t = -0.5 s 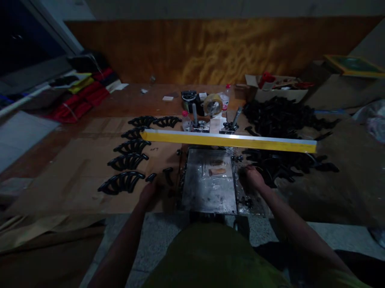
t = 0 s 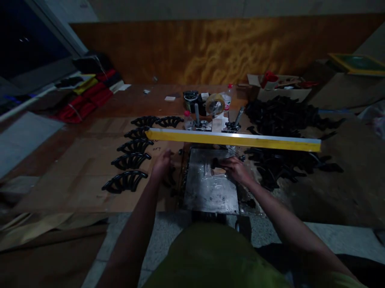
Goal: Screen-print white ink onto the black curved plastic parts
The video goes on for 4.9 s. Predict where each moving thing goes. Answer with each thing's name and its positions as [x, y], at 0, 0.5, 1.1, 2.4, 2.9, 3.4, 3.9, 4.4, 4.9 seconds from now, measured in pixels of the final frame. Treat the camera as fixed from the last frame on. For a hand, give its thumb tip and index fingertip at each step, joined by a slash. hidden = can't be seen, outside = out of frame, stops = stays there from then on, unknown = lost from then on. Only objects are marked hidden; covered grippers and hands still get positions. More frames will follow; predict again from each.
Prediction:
aluminium screen-printing frame with green mesh: [229, 140] [216, 175] [212, 181] [224, 140] [224, 140] [224, 140] [227, 140] [228, 139] [216, 175]
small ink squeegee: [217, 126] [217, 126] [212, 168] [217, 125] stops
black curved plastic part: [219, 164] hidden hidden [214, 162] hidden hidden hidden hidden [147, 191]
black curved plastic part: hidden hidden hidden hidden [260, 167] [224, 164] [213, 164] [214, 164] hidden
left hand: [169, 152]/[173, 158] [177, 159]/[186, 158] [189, 175]/[189, 169] [196, 161]/[201, 163] unknown

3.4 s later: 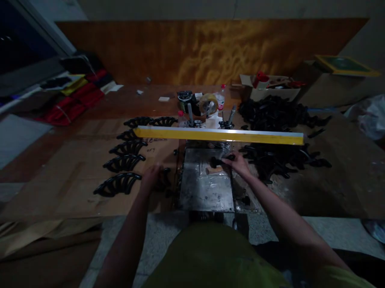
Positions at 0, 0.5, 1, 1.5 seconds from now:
aluminium screen-printing frame with green mesh: [217, 135] [221, 136] [223, 135] [212, 171]
black curved plastic part: [219, 162] [208, 163] [209, 163] hidden
right hand: [224, 158]/[227, 157] [208, 169]/[203, 160] [215, 171]/[205, 166] unknown

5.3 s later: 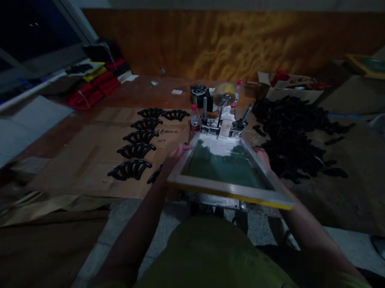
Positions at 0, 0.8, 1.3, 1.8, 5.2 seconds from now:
aluminium screen-printing frame with green mesh: [224, 166] [215, 174] [218, 175] [241, 129] [233, 135]
small ink squeegee: [226, 128] [219, 160] [215, 135] [226, 122] [226, 122]
black curved plastic part: hidden hidden hidden [222, 160] [161, 128]
left hand: [182, 145]/[191, 149] [191, 168]/[191, 164] [190, 165]/[190, 161] [182, 123]/[192, 126] [162, 163]/[162, 164]

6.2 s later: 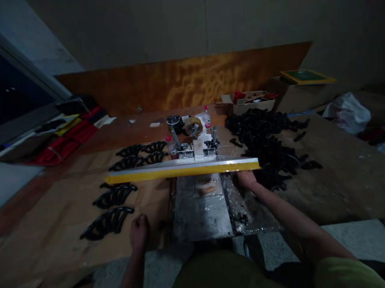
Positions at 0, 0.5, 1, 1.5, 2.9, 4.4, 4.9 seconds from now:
aluminium screen-printing frame with green mesh: [192, 168] [192, 168] [192, 168] [196, 191] [202, 202] [211, 157] [212, 152]
small ink squeegee: [199, 149] [199, 149] [199, 149] [199, 149] [199, 192] [194, 147] [194, 147]
black curved plastic part: hidden [236, 176] [201, 186] hidden hidden hidden hidden
black curved plastic part: hidden hidden hidden hidden hidden [242, 178] [198, 185]
left hand: [144, 215]/[144, 216] [143, 203]/[145, 203] [146, 173]/[149, 174] [153, 178]/[165, 180] [172, 199]/[175, 193] unknown
right hand: [240, 177]/[236, 172] [239, 172]/[237, 169] [209, 187]/[203, 184] unknown

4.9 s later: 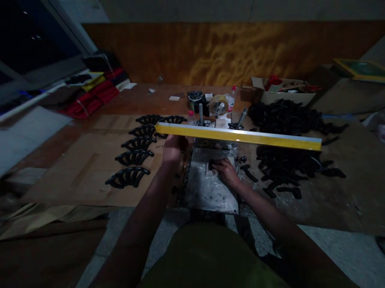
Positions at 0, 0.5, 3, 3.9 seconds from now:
aluminium screen-printing frame with green mesh: [233, 136] [219, 179] [242, 139] [220, 173]
black curved plastic part: [215, 164] hidden [164, 171] [164, 172]
left hand: [180, 131]/[183, 141] [183, 166]/[188, 165] [169, 172]/[169, 177] [182, 152]/[188, 155]
right hand: [216, 168]/[211, 165] [242, 154]/[239, 152] [251, 173]/[250, 170] [248, 155]/[243, 153]

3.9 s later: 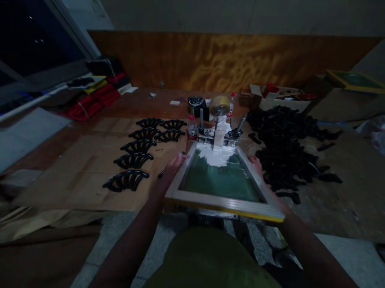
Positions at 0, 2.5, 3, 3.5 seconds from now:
aluminium screen-printing frame with green mesh: [220, 176] [234, 142] [234, 142] [220, 176]
black curved plastic part: hidden [263, 179] [218, 168] hidden
right hand: [247, 158]/[243, 157] [270, 183]/[265, 183] [224, 171]/[220, 169] [243, 159]/[240, 153]

